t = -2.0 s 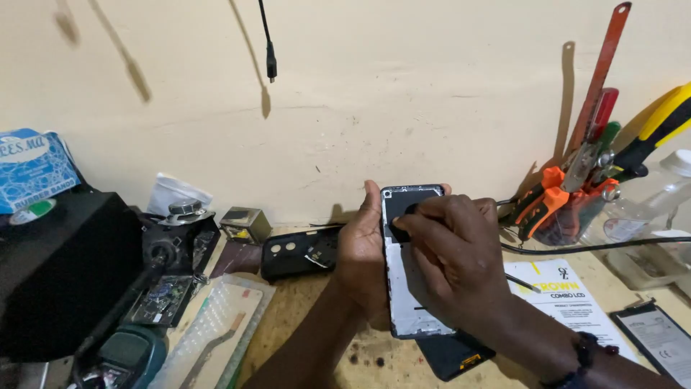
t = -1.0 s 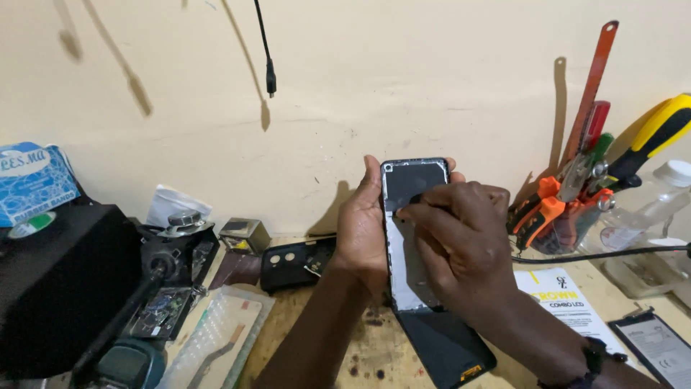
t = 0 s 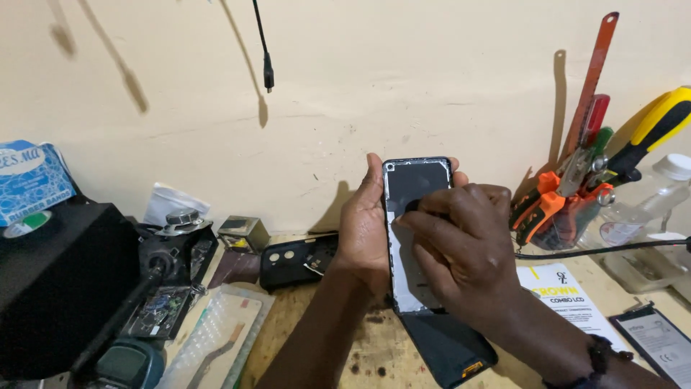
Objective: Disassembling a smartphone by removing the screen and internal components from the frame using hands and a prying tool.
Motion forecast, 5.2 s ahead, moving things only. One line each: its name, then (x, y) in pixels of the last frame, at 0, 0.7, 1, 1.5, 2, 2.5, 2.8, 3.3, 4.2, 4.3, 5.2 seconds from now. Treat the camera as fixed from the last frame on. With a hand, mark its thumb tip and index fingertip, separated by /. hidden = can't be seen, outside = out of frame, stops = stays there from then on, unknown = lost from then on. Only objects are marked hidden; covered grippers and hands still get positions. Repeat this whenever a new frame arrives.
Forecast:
right hand: (415, 229)/(402, 222) (421, 225)/(404, 217) (422, 230)/(406, 228) (422, 231)/(404, 225) (420, 236)/(402, 232) (415, 237)/(397, 234) (410, 245)/(392, 244) (414, 245)/(394, 246) (416, 238)/(396, 236) (415, 250)/(394, 247) (410, 263)/(389, 256)

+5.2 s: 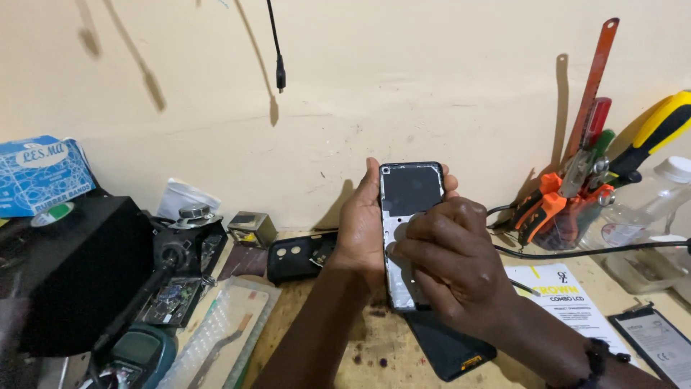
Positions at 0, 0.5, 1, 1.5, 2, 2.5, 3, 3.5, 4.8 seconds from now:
smartphone midframe, silver and black: (416, 236) (415, 235) (413, 234) (414, 234) (412, 234) (408, 230) (408, 232) (409, 232) (397, 231)
left hand: (372, 157)/(441, 173) (370, 156)/(440, 171) (366, 155)/(440, 171) (367, 154)/(440, 169) (363, 154)/(441, 169) (359, 153)/(432, 164) (360, 154)/(433, 166) (361, 154)/(436, 167) (348, 155)/(423, 164)
right hand: (412, 258)/(392, 251) (413, 258)/(390, 248) (416, 256)/(392, 249) (412, 252)/(393, 248) (417, 253)/(392, 249) (420, 250)/(395, 249) (413, 257)/(388, 258) (415, 259)/(389, 265) (464, 179)/(464, 174)

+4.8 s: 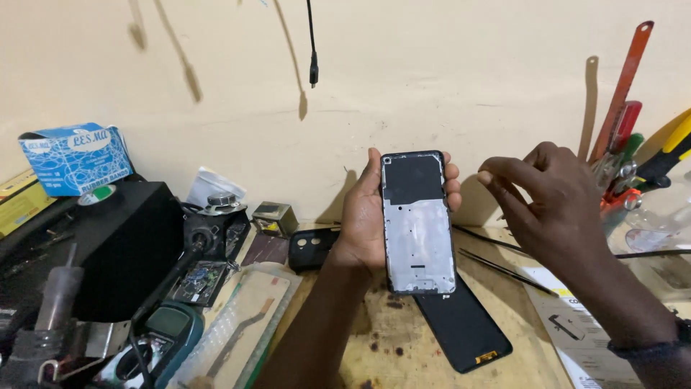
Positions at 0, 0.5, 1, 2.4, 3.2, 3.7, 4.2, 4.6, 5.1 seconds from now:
smartphone midframe, silver and black: (418, 223) (404, 213) (402, 210) (394, 204) (394, 201) (404, 214) (411, 223) (410, 224) (396, 209)
left hand: (374, 148)/(446, 158) (353, 146)/(422, 151) (348, 144)/(417, 150) (334, 148)/(397, 144) (330, 148)/(392, 141) (354, 144)/(422, 149) (369, 149)/(437, 161) (367, 152)/(433, 161) (338, 153)/(403, 148)
right hand: (486, 176)/(486, 170) (446, 234)/(428, 228) (415, 271)/(400, 258) (420, 274)/(403, 263) (419, 269)/(406, 248) (458, 208)/(453, 199) (475, 199)/(466, 194) (462, 203)/(465, 199) (451, 215)/(450, 203)

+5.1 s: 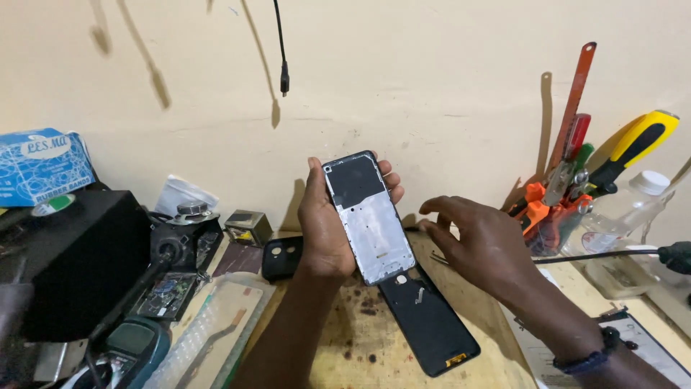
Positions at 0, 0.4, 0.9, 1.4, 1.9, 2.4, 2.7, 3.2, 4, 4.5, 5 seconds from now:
smartphone midframe, silver and black: (368, 217) (366, 214) (357, 213) (359, 215) (374, 223) (368, 218) (411, 217) (433, 249) (459, 236) (457, 235) (452, 253)
small green circuit board with silver shields: hidden hidden hidden hidden hidden hidden hidden (393, 299) (387, 256) (389, 240) (391, 238)
left hand: (310, 162)/(375, 157) (304, 162)/(369, 155) (301, 161)/(357, 154) (295, 170)/(353, 159) (312, 179)/(368, 169) (306, 177)/(350, 159) (309, 147)/(383, 153) (392, 187)/(465, 249) (408, 223)/(418, 211) (411, 232)/(422, 202) (406, 231)/(423, 198)
right hand: (421, 222)/(421, 210) (417, 223)/(442, 246) (424, 231)/(412, 225) (412, 242)/(400, 231) (422, 233)/(410, 232) (415, 232)/(404, 230) (459, 201)/(445, 199) (467, 192)/(454, 204) (469, 194)/(456, 190) (481, 186)/(469, 187) (477, 192)/(466, 192)

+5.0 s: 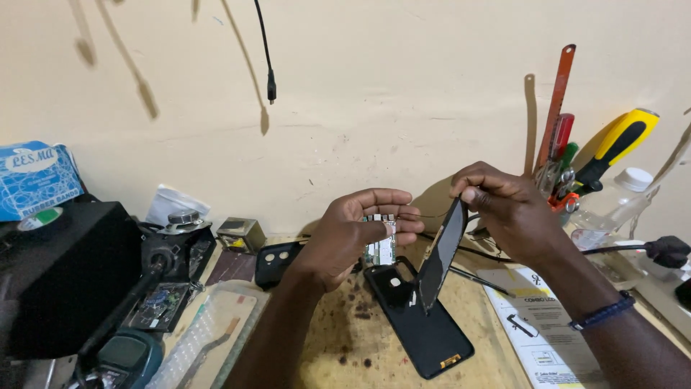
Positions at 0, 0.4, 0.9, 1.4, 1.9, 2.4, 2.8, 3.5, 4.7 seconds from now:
smartphone midframe, silver and black: (442, 253) (439, 257) (440, 265) (425, 288) (426, 286) (429, 295) (449, 282) (440, 266) (366, 214)
small green circuit board with silver shields: (380, 240) (380, 241) (380, 244) (392, 230) (398, 233) (401, 237) (388, 249) (387, 290) (395, 291)
left hand: (394, 232)/(411, 200) (389, 233)/(404, 203) (394, 228)/(407, 208) (398, 236)/(405, 187) (406, 242)/(407, 186) (410, 244)/(419, 194) (402, 257)/(420, 222) (382, 270)/(428, 245) (335, 169)/(379, 173)
right hand: (464, 192)/(453, 192) (459, 193)/(450, 196) (453, 201)/(445, 209) (410, 233)/(407, 230) (412, 229)/(408, 228) (422, 230)/(416, 229) (440, 218)/(434, 214) (446, 217)/(437, 215) (434, 199)/(422, 211)

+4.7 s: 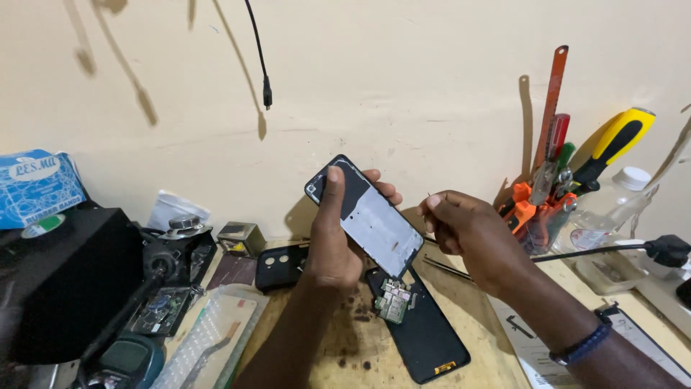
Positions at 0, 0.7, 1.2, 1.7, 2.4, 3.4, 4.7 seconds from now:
smartphone midframe, silver and black: (364, 216) (418, 289) (408, 273) (403, 262) stops
left hand: (331, 172)/(376, 175) (316, 161)/(388, 169) (390, 191)/(444, 192) (370, 187)/(419, 180) (376, 189)/(427, 180) (373, 185)/(422, 176) (369, 185)/(421, 177)
right hand: (431, 201)/(420, 213) (442, 219)/(431, 228) (447, 182)/(430, 175) (414, 235)/(391, 225) (427, 248)/(388, 237) (422, 251)/(383, 233) (420, 260)/(386, 251)

